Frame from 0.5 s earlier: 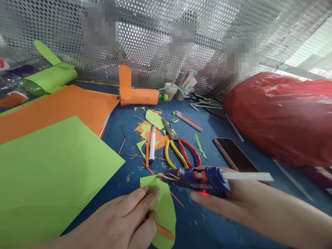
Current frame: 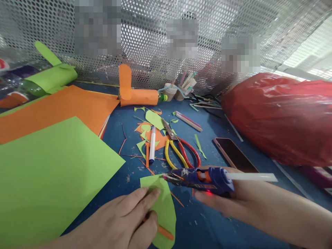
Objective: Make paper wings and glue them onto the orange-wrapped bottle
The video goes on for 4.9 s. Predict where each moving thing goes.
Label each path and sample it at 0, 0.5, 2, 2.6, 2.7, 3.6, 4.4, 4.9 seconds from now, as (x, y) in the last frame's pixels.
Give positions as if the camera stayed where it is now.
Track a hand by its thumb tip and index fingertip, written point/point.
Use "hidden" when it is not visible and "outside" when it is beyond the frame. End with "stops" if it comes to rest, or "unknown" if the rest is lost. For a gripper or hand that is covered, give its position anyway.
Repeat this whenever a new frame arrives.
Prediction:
blue hot glue gun: (204, 180) (209, 179) (199, 150) stops
short orange straw piece: (164, 232) (165, 231) (154, 185) (150, 179) (150, 179) (153, 178) (154, 179) (157, 180)
left hand: (150, 225)/(158, 214) (150, 223)/(157, 213) (139, 198)/(148, 199) (145, 186)/(146, 180) (145, 185)/(146, 181) (144, 175)/(147, 181) (143, 177)/(154, 184) (147, 188)/(152, 193)
right hand: (196, 191)/(184, 186) (198, 189)/(191, 186) (161, 184)/(157, 189) (158, 175)/(157, 180) (158, 174)/(156, 179) (160, 178)/(158, 172) (159, 177)/(162, 185) (167, 181)/(162, 187)

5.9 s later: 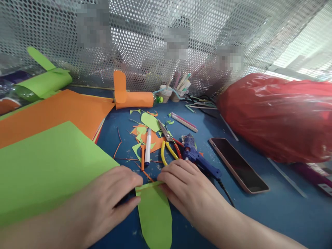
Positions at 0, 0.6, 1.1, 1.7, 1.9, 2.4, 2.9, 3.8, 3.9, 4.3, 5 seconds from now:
blue hot glue gun: (192, 151) (192, 151) (192, 151) (192, 151) (192, 151) (192, 151) (193, 151) (167, 185) (166, 186) (164, 189) (163, 190)
green paper wing: (155, 214) (150, 211) (149, 216) (150, 213) (150, 212) (145, 194) (133, 162) (139, 175) (139, 176) (140, 182) (139, 178)
short orange straw piece: hidden hidden hidden (149, 178) (147, 178) (145, 163) (131, 141) (137, 147) (137, 148) stops
left hand: (131, 194)/(144, 195) (134, 181)/(139, 189) (137, 187)/(141, 197) (139, 176)/(143, 173) (140, 181)/(144, 175) (133, 165)/(137, 162) (124, 141)/(127, 139) (129, 152)/(129, 147) (130, 154)/(130, 148) (131, 158)/(132, 152) (132, 159)/(131, 152)
right hand: (159, 183)/(157, 185) (160, 186)/(161, 189) (162, 186)/(159, 195) (160, 180)/(155, 173) (160, 178)/(155, 178) (191, 152)/(194, 152) (197, 165)/(194, 154) (161, 194)/(165, 184) (161, 197)/(164, 188) (159, 196)/(164, 192) (159, 194)/(166, 196)

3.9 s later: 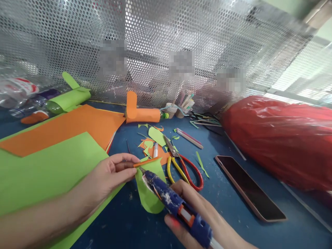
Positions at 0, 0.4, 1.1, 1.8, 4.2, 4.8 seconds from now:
blue hot glue gun: (174, 202) (172, 205) (170, 206) (169, 207) (170, 208) (178, 198)
left hand: (140, 166)/(140, 161) (140, 170)/(141, 165) (141, 172)/(140, 165) (141, 171)/(140, 165) (142, 173)/(141, 168) (140, 171)/(139, 166)
right hand: (169, 213)/(172, 204) (168, 212)/(173, 208) (167, 210)/(175, 213) (167, 215)/(174, 213) (172, 219)/(174, 213) (183, 201)/(184, 206)

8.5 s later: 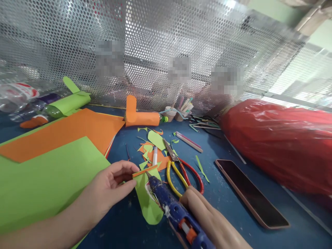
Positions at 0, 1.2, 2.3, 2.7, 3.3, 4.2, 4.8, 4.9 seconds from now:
blue hot glue gun: (175, 211) (187, 194) (198, 171) stops
green paper wing: (147, 197) (149, 193) (161, 223) (161, 228) (163, 235) (158, 246) outside outside
short orange straw piece: (145, 171) (143, 170) (158, 192) (158, 202) (157, 204) hidden hidden hidden
left hand: (139, 177)/(139, 174) (138, 175)/(137, 171) (150, 200)/(150, 190) (148, 204)/(156, 203) (149, 201)/(149, 198) (150, 212)/(149, 210) (150, 220)/(149, 221) (150, 220)/(148, 221)
right hand: (179, 216)/(180, 220) (189, 200)/(189, 199) (172, 187)/(168, 187) (166, 200)/(170, 199) (169, 198)/(167, 202) (162, 211)/(160, 216) (162, 218)/(162, 233) (161, 217)/(160, 224)

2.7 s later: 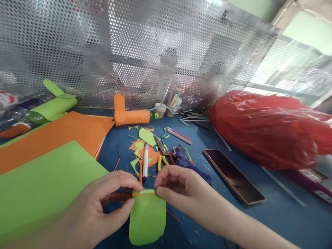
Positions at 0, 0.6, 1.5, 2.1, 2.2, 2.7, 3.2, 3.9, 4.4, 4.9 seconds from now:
green paper wing: (147, 216) (150, 222) (146, 232) (145, 239) (144, 237) (143, 236) (142, 233) (142, 218) (142, 219) (136, 212)
left hand: (136, 196)/(143, 194) (138, 194)/(138, 191) (139, 203)/(138, 202) (140, 211)/(139, 212) (139, 211)/(137, 212) (136, 208)/(140, 215) (139, 204)/(140, 209) (138, 192)/(139, 186) (137, 190)/(137, 189) (135, 180)/(135, 182)
right hand: (153, 190)/(156, 189) (156, 189)/(154, 193) (151, 201)/(148, 205) (149, 207)/(149, 220) (149, 206)/(148, 213) (150, 211)/(144, 212) (151, 205)/(143, 209) (154, 188)/(148, 190) (153, 190)/(147, 192) (152, 193)/(145, 186)

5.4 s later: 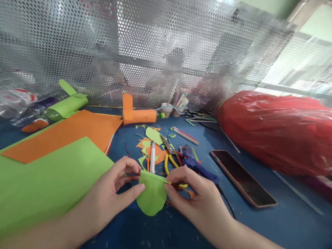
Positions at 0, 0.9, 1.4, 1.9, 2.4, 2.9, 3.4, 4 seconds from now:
green paper wing: (153, 192) (148, 199) (147, 201) (141, 189) (117, 148) stops
short orange straw piece: (148, 165) (148, 165) (148, 165) (148, 165) (148, 165) (148, 165) (148, 165) (153, 171)
left hand: (142, 183)/(135, 175) (148, 185)/(155, 187) (144, 178)/(142, 178) (139, 163)/(140, 163) (112, 136)/(111, 138) (112, 136)/(111, 135) (146, 165)/(154, 165) (149, 166)/(154, 169)
right hand: (169, 183)/(168, 188) (163, 186)/(161, 185) (163, 188)/(160, 190) (167, 184)/(160, 184) (191, 179)/(193, 161) (200, 166)/(193, 155) (192, 156)/(186, 151) (154, 145)/(154, 139)

